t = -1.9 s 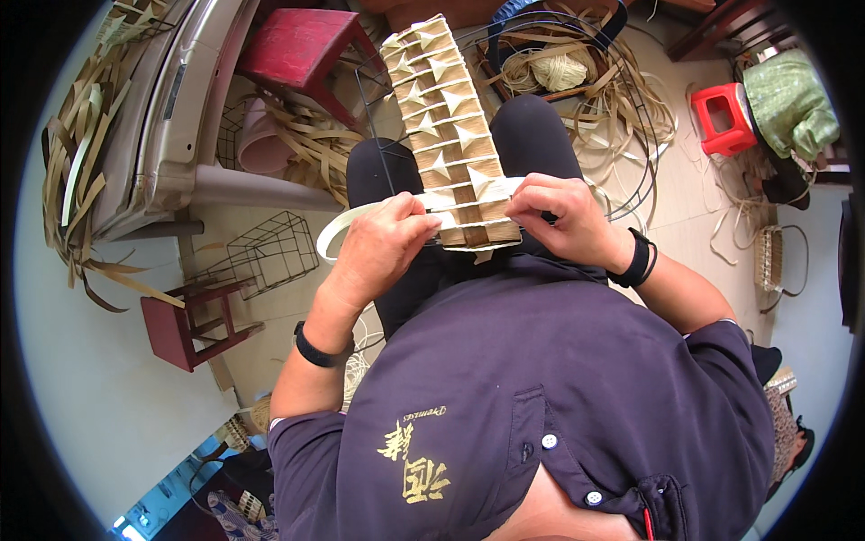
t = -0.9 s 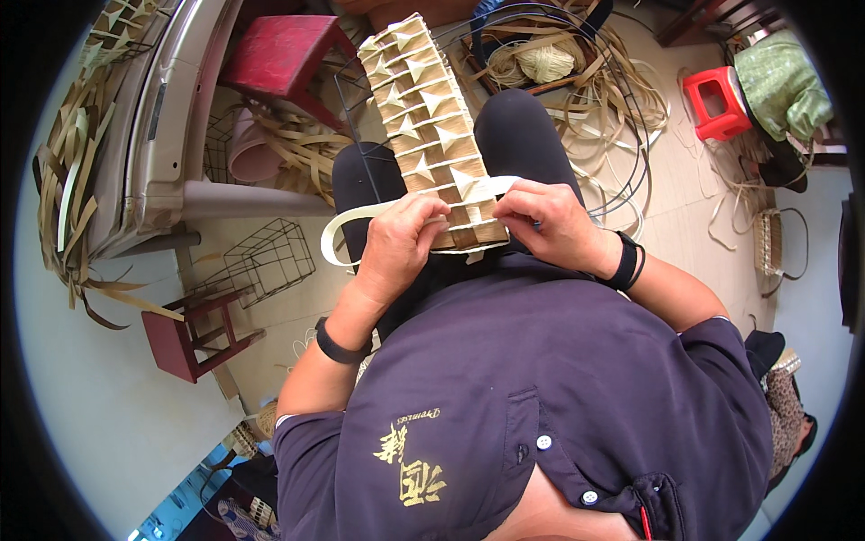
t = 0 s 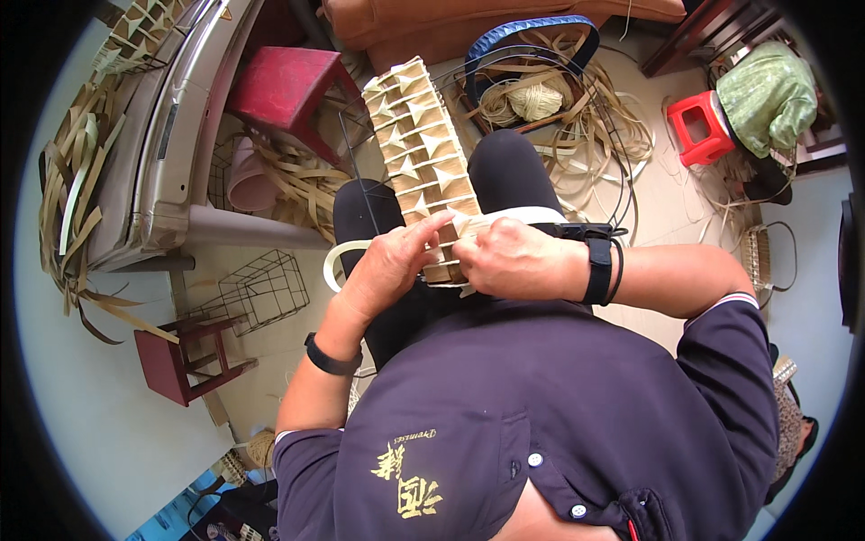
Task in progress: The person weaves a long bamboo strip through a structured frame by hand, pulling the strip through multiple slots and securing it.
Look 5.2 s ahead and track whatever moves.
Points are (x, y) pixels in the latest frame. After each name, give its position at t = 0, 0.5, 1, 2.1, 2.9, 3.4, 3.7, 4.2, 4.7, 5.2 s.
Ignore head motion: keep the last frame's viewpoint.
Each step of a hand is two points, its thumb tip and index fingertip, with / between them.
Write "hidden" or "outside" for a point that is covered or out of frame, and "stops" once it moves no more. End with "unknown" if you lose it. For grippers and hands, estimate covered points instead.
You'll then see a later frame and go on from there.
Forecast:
long cream bamboo strip: (338, 252) (338, 254) (551, 223) (628, 218) (481, 284) (548, 217) (545, 215) (541, 215) (540, 200) (538, 206)
left hand: (434, 256)/(451, 210) (438, 259)/(450, 222) (386, 259)/(378, 232) (418, 250)/(417, 237) (439, 275)/(450, 272) (436, 278)/(434, 274) (438, 278)/(436, 273) (438, 278)/(438, 273) (437, 276)/(436, 266) (445, 277)/(432, 274)
right hand: (488, 271)/(489, 259) (497, 266)/(495, 259) (661, 200)/(662, 192) (767, 205)/(737, 173) (504, 304)/(484, 277) (520, 278)/(507, 266) (507, 273)/(498, 263) (498, 276)/(486, 264) (506, 261)/(504, 253) (484, 267)/(480, 262)

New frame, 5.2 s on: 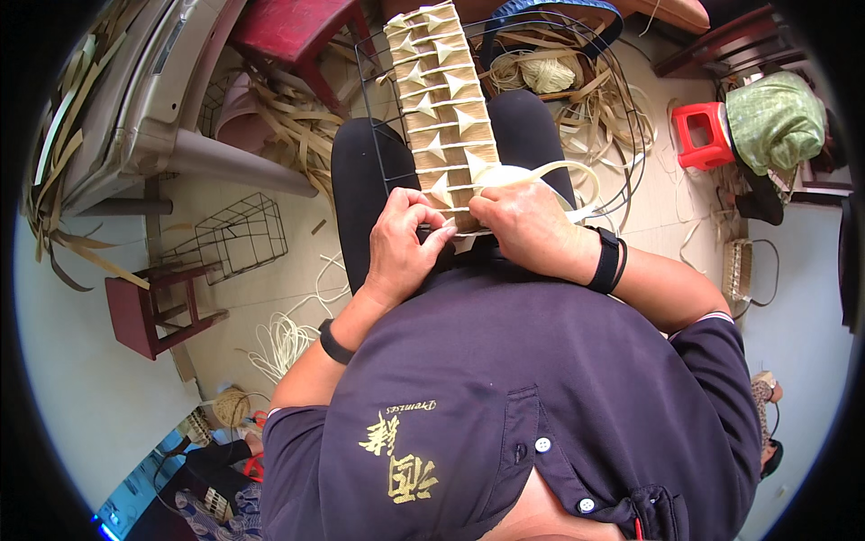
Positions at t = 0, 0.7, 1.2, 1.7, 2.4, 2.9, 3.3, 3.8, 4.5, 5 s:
long cream bamboo strip: (554, 166) (376, 237) (375, 237) (405, 229) (426, 226) (421, 205) (519, 189) (525, 176) (536, 175) (388, 185)
left hand: (446, 228)/(434, 223) (285, 249)/(280, 252) (288, 248)/(286, 249) (390, 188)/(390, 183) (419, 188)/(409, 186) (389, 194)/(380, 195) (388, 184)/(381, 187) (350, 192)/(344, 198) (394, 199)/(376, 190) (281, 210)/(283, 195)
right hand: (490, 221)/(488, 215) (534, 194)/(530, 182) (503, 210)/(482, 207) (534, 188)/(534, 183) (492, 178)/(508, 175) (522, 172)/(532, 170) (571, 221)/(581, 219) (643, 186)/(649, 172) (632, 133)/(631, 126) (606, 159)/(602, 149)

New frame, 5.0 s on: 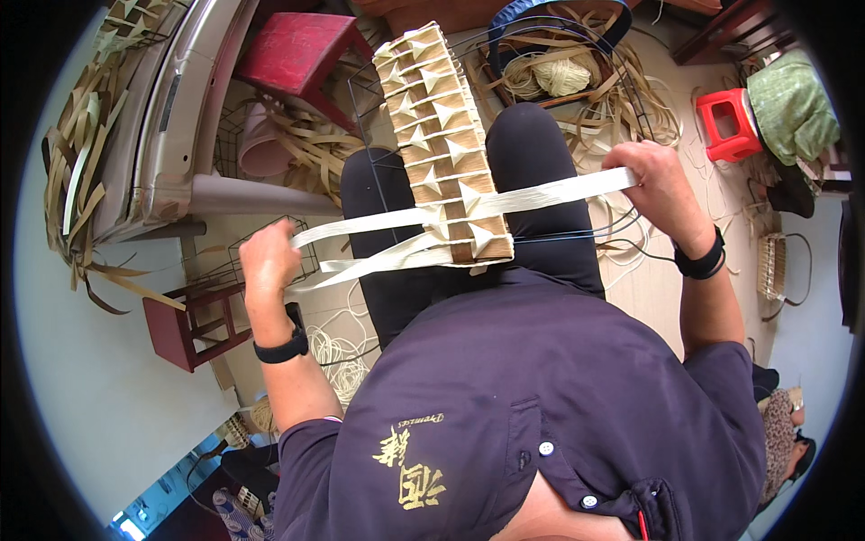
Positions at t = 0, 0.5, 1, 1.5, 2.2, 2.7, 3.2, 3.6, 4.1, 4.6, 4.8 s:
long cream bamboo strip: (392, 219) (392, 218) (399, 221) (411, 240) (424, 252) (428, 238) (397, 238) (409, 238) (421, 238) (345, 247) (512, 229)
left hand: (299, 242)/(300, 228) (349, 229)/(338, 226) (373, 211)/(361, 194) (408, 218)/(395, 215) (442, 229)/(439, 220) (423, 242)/(411, 237) (409, 258)/(399, 252) (387, 242)/(388, 231) (395, 241)/(407, 238) (434, 238)/(444, 233) (426, 230)/(431, 223)
right hand: (615, 175)/(609, 164) (620, 172)/(614, 161) (525, 225)/(514, 218) (494, 238)/(483, 237) (493, 244)/(479, 239) (490, 255)/(484, 243) (499, 242)/(490, 238) (496, 244)/(490, 236) (501, 240)/(483, 231) (516, 225)/(498, 209) (546, 225)/(518, 205)

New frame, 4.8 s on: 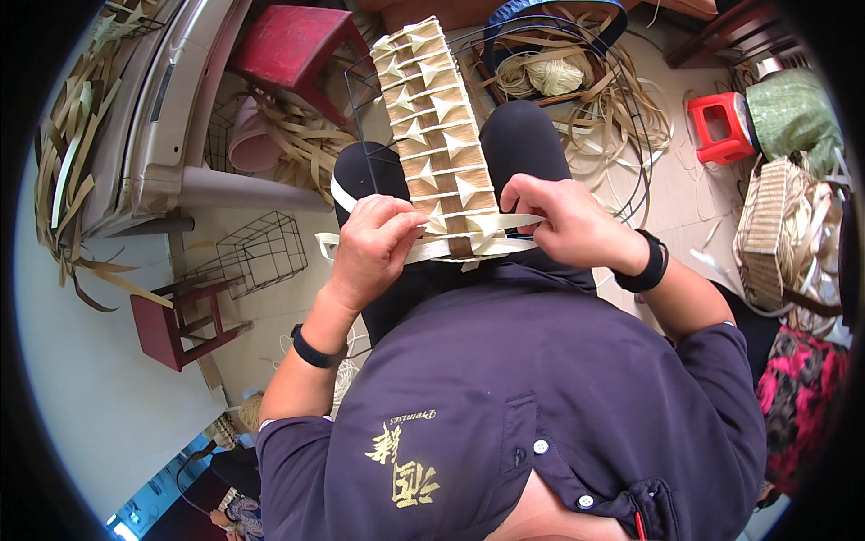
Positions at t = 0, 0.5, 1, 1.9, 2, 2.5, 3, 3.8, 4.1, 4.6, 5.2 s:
partly woven wire basket frame: (437, 135) (435, 116) (435, 116) (435, 116) (435, 116) (438, 137) (435, 138) (433, 129) (433, 126) (435, 138) (438, 138)
long cream bamboo strip: (507, 225) (546, 247) (661, 233) (661, 152) (661, 105) (550, 254) (535, 250) (418, 243) (415, 243) (391, 257) (390, 256)
left hand: (420, 225)/(426, 218) (532, 217)/(533, 212) (542, 205)/(538, 202) (521, 209)/(523, 193) (544, 199)/(539, 185) (421, 245)/(409, 238) (418, 251)/(409, 250) (405, 247)/(388, 238) (393, 240)/(386, 233) (340, 241)/(342, 228) (326, 227)/(344, 221)
right hand: (541, 222)/(513, 201) (532, 216)/(514, 193) (589, 225)/(560, 169) (763, 147)/(748, 138) (690, 148)/(666, 98) (507, 227)/(496, 213) (490, 224)/(481, 221) (476, 243)/(472, 238) (478, 233)/(469, 231) (556, 269)/(528, 236) (539, 269)/(516, 258)

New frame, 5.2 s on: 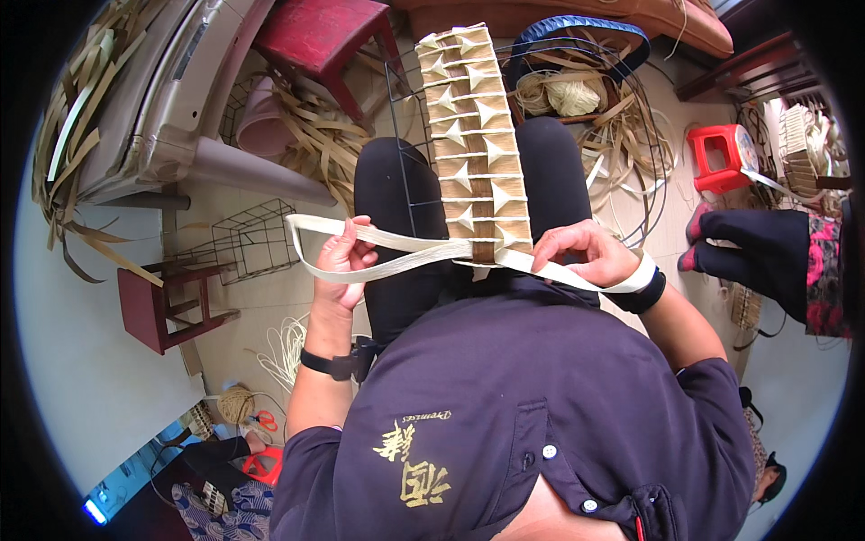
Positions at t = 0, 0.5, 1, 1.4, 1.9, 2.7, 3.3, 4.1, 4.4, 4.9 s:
partly woven wire basket frame: (473, 143) (476, 142) (476, 142) (476, 142) (474, 138) (507, 214) (508, 214) (516, 205) (515, 214) (515, 214)
long cream bamboo strip: (403, 257) (377, 256) (392, 259) (383, 257) (433, 248) (438, 166) (333, 216) (271, 197) (262, 188) (246, 185)
left hand: (339, 221)/(358, 216) (222, 264)/(224, 259) (195, 268)/(189, 264) (244, 311)/(241, 296) (437, 264)/(432, 212) (431, 183)/(435, 162) (254, 294)/(259, 263) (112, 299)/(108, 289) (79, 292)/(74, 271) (84, 290)/(78, 268)
right hand: (559, 282)/(537, 270) (637, 270)/(593, 235) (792, 244)/(782, 218) (640, 215)/(627, 196) (517, 264)/(506, 249) (512, 169)/(502, 176) (547, 163)/(540, 163) (575, 124)/(543, 79) (463, 127)/(426, 98) (442, 125)/(431, 128)

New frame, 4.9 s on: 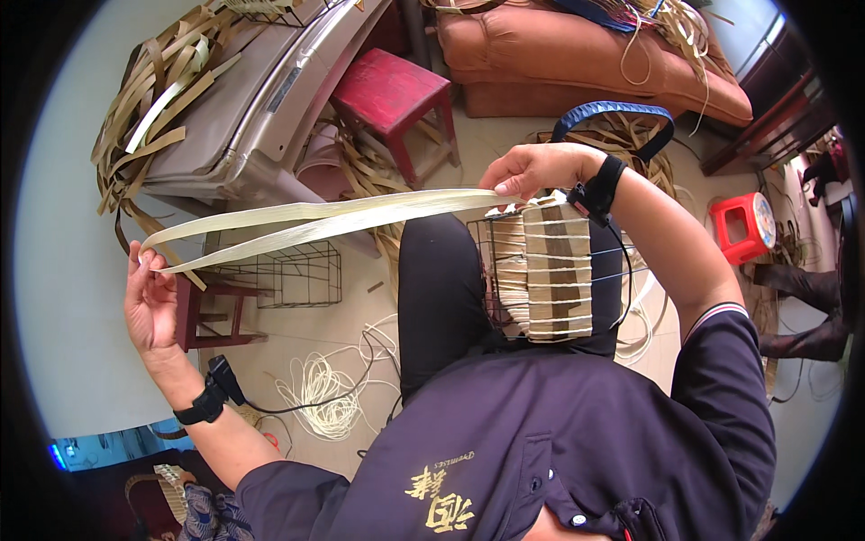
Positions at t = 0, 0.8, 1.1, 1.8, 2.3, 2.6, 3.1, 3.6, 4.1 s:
partly woven wire basket frame: (545, 270) (545, 270) (545, 270) (545, 270) (545, 270) (545, 270) (545, 270) (545, 270) (550, 291)
long cream bamboo strip: (331, 218) (333, 206) (335, 199) (340, 221) (315, 199) (237, 234) (451, 164) (438, 161) (397, 144)
left hand: (144, 259)/(142, 238) (183, 245)/(200, 225) (184, 230)/(203, 227) (177, 234)/(179, 223) (105, 227)/(110, 203) (40, 297)/(37, 250) (363, 336)/(392, 317) (489, 267)/(491, 245) (523, 270)/(526, 255)
right hand: (495, 198)/(485, 200) (498, 200)/(514, 209) (498, 199)/(516, 209) (487, 220)/(502, 220) (486, 206)/(493, 199) (408, 215)/(381, 167) (500, 67)/(494, 58) (477, 129)/(466, 62) (531, 221)/(529, 215)

